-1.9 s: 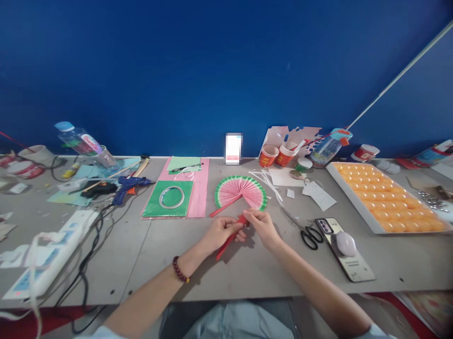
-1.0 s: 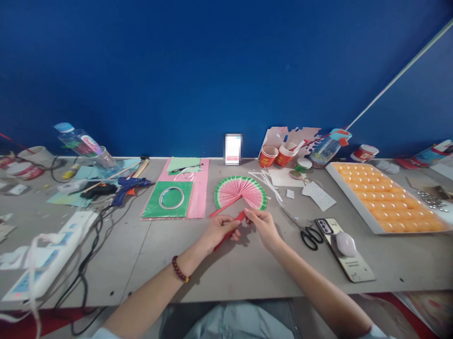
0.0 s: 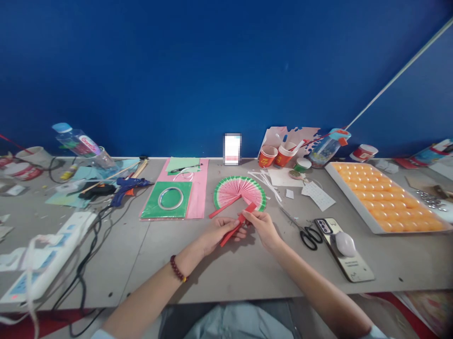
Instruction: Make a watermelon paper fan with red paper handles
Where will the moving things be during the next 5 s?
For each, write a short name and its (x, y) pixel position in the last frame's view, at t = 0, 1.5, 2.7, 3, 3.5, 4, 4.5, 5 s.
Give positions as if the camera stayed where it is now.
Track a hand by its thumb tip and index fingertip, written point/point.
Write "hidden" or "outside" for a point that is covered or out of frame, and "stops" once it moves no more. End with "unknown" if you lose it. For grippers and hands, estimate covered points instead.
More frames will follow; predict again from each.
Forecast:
folded red paper strip: (238, 224) (242, 218) (245, 213) (248, 210) (247, 210) (245, 207) (240, 208) (238, 210)
left hand: (241, 220)/(245, 227) (244, 225)/(247, 228) (241, 219)/(245, 225) (241, 220)/(243, 219) (237, 214)/(238, 220) (232, 210)/(231, 215) (227, 208)/(227, 208) (225, 207)/(227, 206)
right hand: (244, 211)/(240, 219) (242, 212)/(242, 220) (245, 210)/(247, 221) (247, 208)/(248, 218) (246, 208)/(247, 216) (253, 203)/(252, 209) (252, 204)/(250, 206) (250, 209)/(249, 210)

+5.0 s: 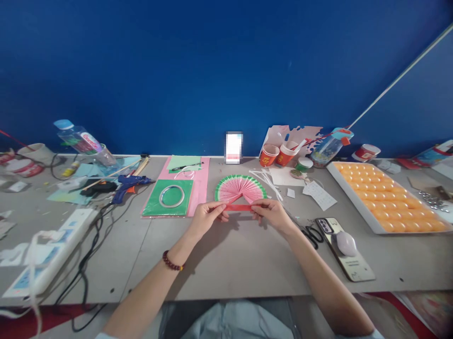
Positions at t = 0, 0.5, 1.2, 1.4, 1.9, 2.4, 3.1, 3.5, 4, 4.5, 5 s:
folded red paper strip: (239, 208) (240, 206) (240, 210) (241, 214) (240, 212) (236, 222) (227, 232) stops
left hand: (227, 205)/(228, 204) (226, 205)/(227, 204) (227, 207)/(228, 207) (231, 211)/(232, 210) (228, 208)/(228, 208) (222, 206)/(236, 215) (239, 222)/(243, 226) (239, 217)/(241, 227) (240, 217)/(241, 224) (241, 219)/(239, 225) (240, 218)/(236, 224)
right hand: (252, 207)/(250, 209) (256, 205)/(253, 205) (255, 209)/(251, 208) (249, 215)/(247, 210) (251, 212)/(246, 212) (253, 211)/(250, 213) (245, 214)/(242, 217) (243, 214)/(237, 212) (246, 213)/(243, 214) (246, 213)/(245, 218) (241, 215)/(239, 215)

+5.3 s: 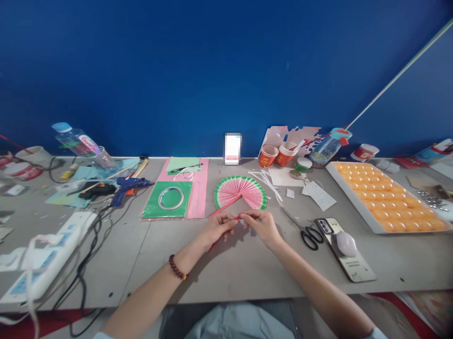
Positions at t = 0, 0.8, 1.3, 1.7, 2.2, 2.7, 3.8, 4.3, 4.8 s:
folded red paper strip: (223, 235) (223, 236) (224, 237) (230, 231) (231, 226) (238, 219) (243, 213) stops
left hand: (241, 220)/(235, 225) (239, 216)/(235, 226) (241, 218)/(237, 229) (240, 221)/(243, 227) (241, 220)/(242, 227) (240, 218)/(244, 224) (238, 216)/(236, 213) (239, 219)/(236, 219) (240, 219)/(238, 222)
right hand: (242, 214)/(239, 217) (242, 214)/(238, 219) (241, 215)/(243, 222) (246, 210)/(248, 218) (243, 213)/(243, 215) (247, 209)/(247, 216) (251, 205)/(253, 213) stops

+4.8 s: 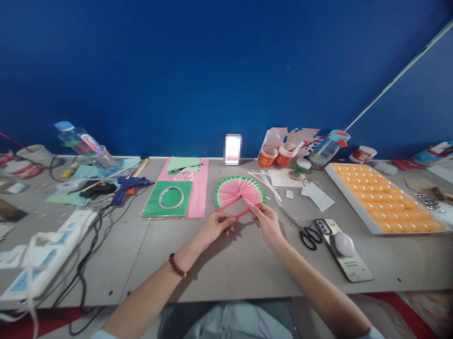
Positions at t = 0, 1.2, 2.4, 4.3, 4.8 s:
folded red paper strip: (243, 213) (245, 212) (242, 208) (247, 225) (247, 237)
left hand: (239, 219)/(238, 222) (239, 217)/(240, 220) (236, 216)/(235, 213) (249, 245)/(253, 226) (234, 226)/(236, 217)
right hand: (252, 205)/(254, 214) (247, 207)/(248, 214) (245, 212)/(242, 209) (254, 202)/(251, 206) (244, 209)/(243, 209)

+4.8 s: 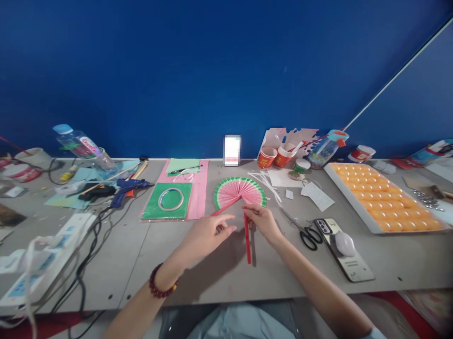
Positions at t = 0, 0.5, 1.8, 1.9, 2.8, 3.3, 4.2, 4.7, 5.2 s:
white double-sided tape roll: (170, 200) (171, 199) (233, 212) (232, 212) (222, 208) (223, 208) (223, 207) (181, 186) (190, 195)
short piece of white tape: hidden hidden hidden hidden hidden hidden (228, 222) (249, 184) (228, 159)
left hand: (234, 227)/(236, 218) (174, 211)/(175, 208) (234, 229)/(238, 224) (234, 229)/(238, 224) (225, 217)/(225, 217) (224, 218)/(228, 216) (223, 214)/(225, 216) (189, 194)/(189, 189) (192, 196)/(196, 190)
right hand: (245, 210)/(243, 210) (242, 219)/(238, 216) (240, 226)/(239, 207) (240, 226)/(239, 207) (245, 224)/(246, 224) (248, 223)/(249, 225) (241, 239)/(231, 241) (242, 199)/(245, 186) (232, 151)/(231, 149)

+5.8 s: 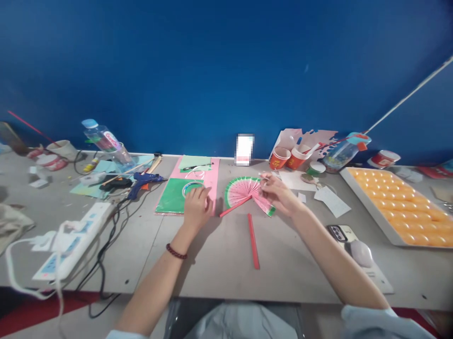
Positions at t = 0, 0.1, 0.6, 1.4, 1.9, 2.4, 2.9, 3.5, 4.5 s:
folded red paper strip: (253, 241) (253, 241) (254, 244) (259, 233) (255, 217) stops
short piece of white tape: (261, 191) (265, 205) (264, 213) (264, 216) (253, 213) stops
left hand: (209, 199)/(214, 192) (224, 206)/(228, 201) (257, 229)/(252, 223) (250, 212)/(245, 214) (248, 208)/(248, 213) (251, 210)/(253, 213) stops
right hand: (262, 187)/(263, 177) (265, 200)/(265, 190) (265, 209)/(262, 197) (263, 213)/(263, 205) (252, 211)/(253, 206) (253, 211)/(254, 205) stops

